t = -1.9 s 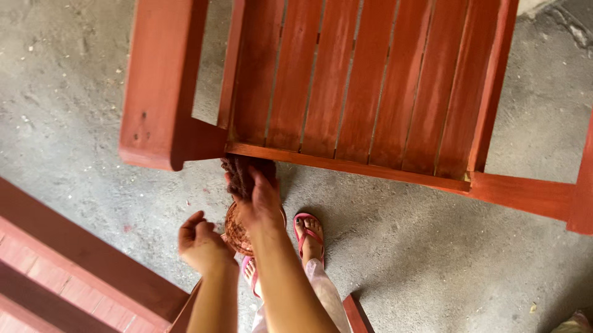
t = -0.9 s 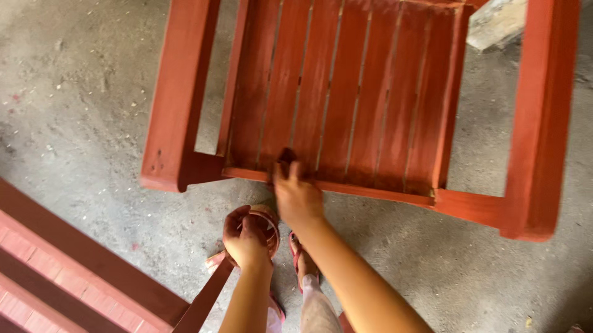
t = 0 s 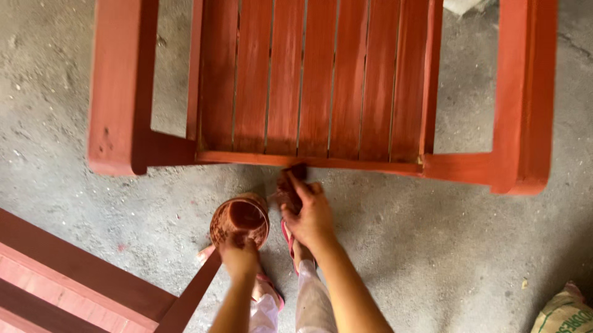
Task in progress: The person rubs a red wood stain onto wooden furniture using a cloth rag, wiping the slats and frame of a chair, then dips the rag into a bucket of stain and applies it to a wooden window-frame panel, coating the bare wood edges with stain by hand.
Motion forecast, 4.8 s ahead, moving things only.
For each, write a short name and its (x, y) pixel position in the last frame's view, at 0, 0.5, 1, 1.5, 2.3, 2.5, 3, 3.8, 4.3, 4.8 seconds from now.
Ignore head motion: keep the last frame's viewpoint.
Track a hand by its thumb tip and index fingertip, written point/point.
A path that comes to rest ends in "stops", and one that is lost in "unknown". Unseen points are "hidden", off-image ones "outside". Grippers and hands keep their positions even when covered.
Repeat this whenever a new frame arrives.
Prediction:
stain-soaked dark red cloth rag: (291, 183) (290, 222) (319, 238) (321, 251) outside outside hidden hidden hidden hidden
stained plastic bucket: (240, 222) (243, 229) (278, 231) (319, 308) outside outside outside hidden hidden hidden
left hand: (248, 239)/(244, 231) (228, 235)/(194, 228) (253, 228)/(233, 223) (280, 262)/(264, 255) outside outside outside unknown
right hand: (287, 209)/(293, 176) (288, 226)/(295, 211) (320, 238)/(326, 226) (316, 267)/(334, 242) outside outside outside unknown

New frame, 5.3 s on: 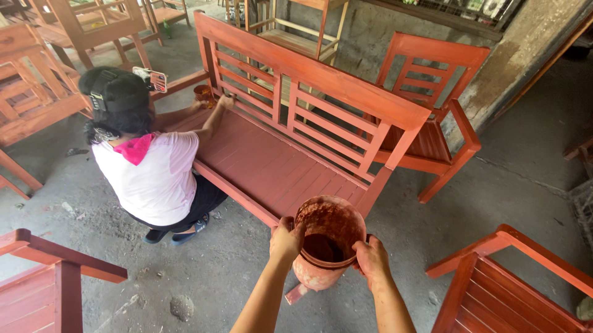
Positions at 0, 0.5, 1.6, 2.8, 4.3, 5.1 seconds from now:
stained plastic bucket: (326, 240) (322, 235) (321, 238) (327, 240) (417, 271) (440, 291)
left hand: (302, 223)/(290, 218) (297, 217)/(287, 214) (303, 222)/(285, 215) (313, 221)/(293, 214) (387, 260)/(367, 233) (414, 281)/(402, 273)
right hand: (357, 245)/(354, 244) (352, 238)/(349, 242) (352, 242)/(351, 244) (359, 244)/(355, 249) (453, 280)/(455, 278) (472, 294)/(466, 292)

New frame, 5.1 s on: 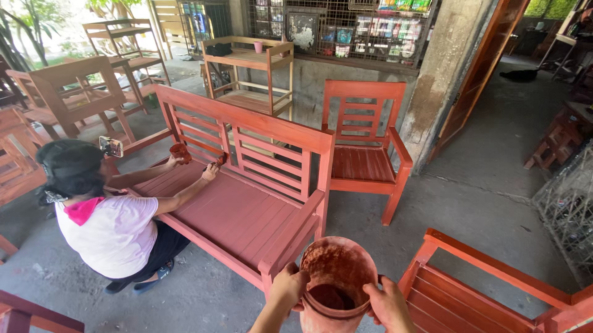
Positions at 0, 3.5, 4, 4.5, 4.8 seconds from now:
stained plastic bucket: (337, 285) hidden hidden (323, 255) (314, 265)

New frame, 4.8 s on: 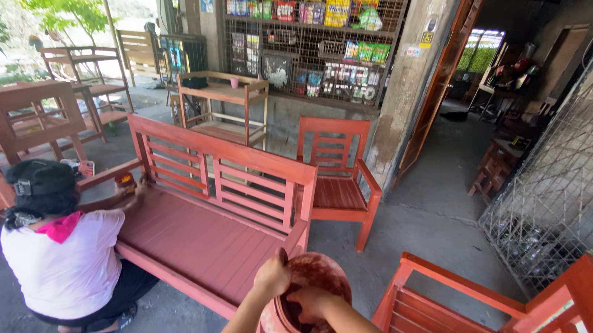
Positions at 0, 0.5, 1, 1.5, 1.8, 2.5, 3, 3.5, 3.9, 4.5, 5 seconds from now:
stained plastic bucket: (308, 294) (310, 297) (296, 280) (347, 239) (357, 194) (322, 144) (286, 139) (261, 138) (242, 127) (206, 123) (166, 115)
left hand: (285, 265)/(285, 258) (283, 269)/(283, 262) (271, 253)/(266, 250) (326, 215)/(324, 215) (339, 174)/(337, 178) (310, 132)/(308, 138) (268, 134)/(264, 139) (236, 134)/(233, 136) (215, 141)/(214, 146) (184, 124)/(183, 132) (119, 111)/(100, 112)
right hand: (304, 320)/(286, 299) (289, 326)/(277, 312) (334, 253)/(339, 244) (373, 220)/(375, 214) (376, 179)/(379, 173) (336, 131)/(336, 125) (299, 126)/(294, 123) (268, 122)/(267, 124) (244, 120)/(246, 122) (210, 119)/(212, 120) (168, 108)/(169, 109)

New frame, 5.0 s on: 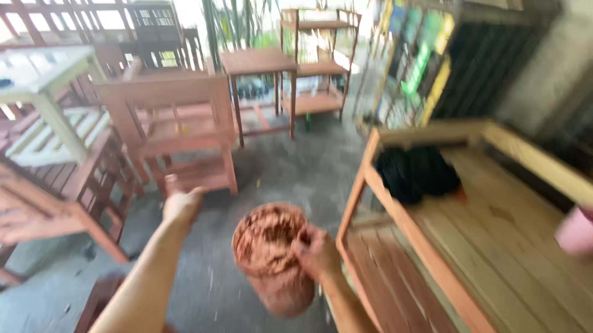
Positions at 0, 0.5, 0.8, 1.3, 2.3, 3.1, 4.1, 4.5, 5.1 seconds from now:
stained plastic bucket: (273, 257) (219, 152) (186, 125) (104, 105) outside outside outside outside outside
left hand: (200, 191)/(172, 180) (109, 126)/(71, 120) (81, 120)/(39, 109) (62, 125)/(65, 135) outside outside outside outside outside
right hand: (296, 234)/(298, 237) (235, 138)/(234, 134) (199, 119)/(202, 120) (116, 93)/(118, 94) outside outside outside outside outside

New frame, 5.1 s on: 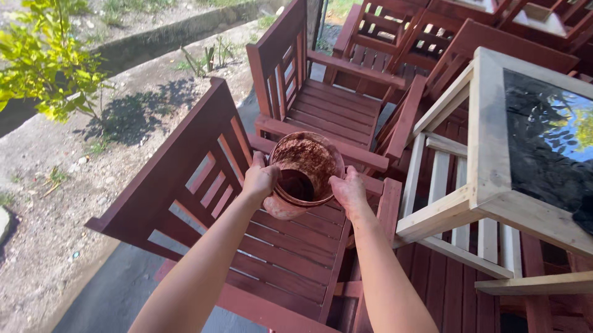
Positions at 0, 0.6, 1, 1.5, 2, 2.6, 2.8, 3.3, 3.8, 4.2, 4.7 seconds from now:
stain-soaked dark red cloth rag: hidden hidden hidden hidden hidden hidden (274, 254) (270, 233) hidden hidden hidden
stained plastic bucket: (302, 174) (271, 220) (268, 226) (271, 225) (273, 228) (274, 228) (275, 229) (277, 232) stops
left hand: (277, 170)/(268, 159) (251, 220)/(243, 213) (250, 223)/(244, 219) (256, 210)/(256, 200) (258, 206)/(265, 206) (259, 207)/(265, 207) (259, 208)/(265, 208) (261, 210)/(267, 210) stops
right hand: (331, 177)/(339, 172) (295, 228)/(299, 220) (285, 239)/(294, 232) (285, 221)/(279, 214) (258, 240)/(257, 234) (264, 252)/(265, 243) (271, 252)/(271, 241) (264, 234)/(263, 227) (273, 249)/(278, 241) (262, 245)/(266, 253) (270, 239)/(288, 239)

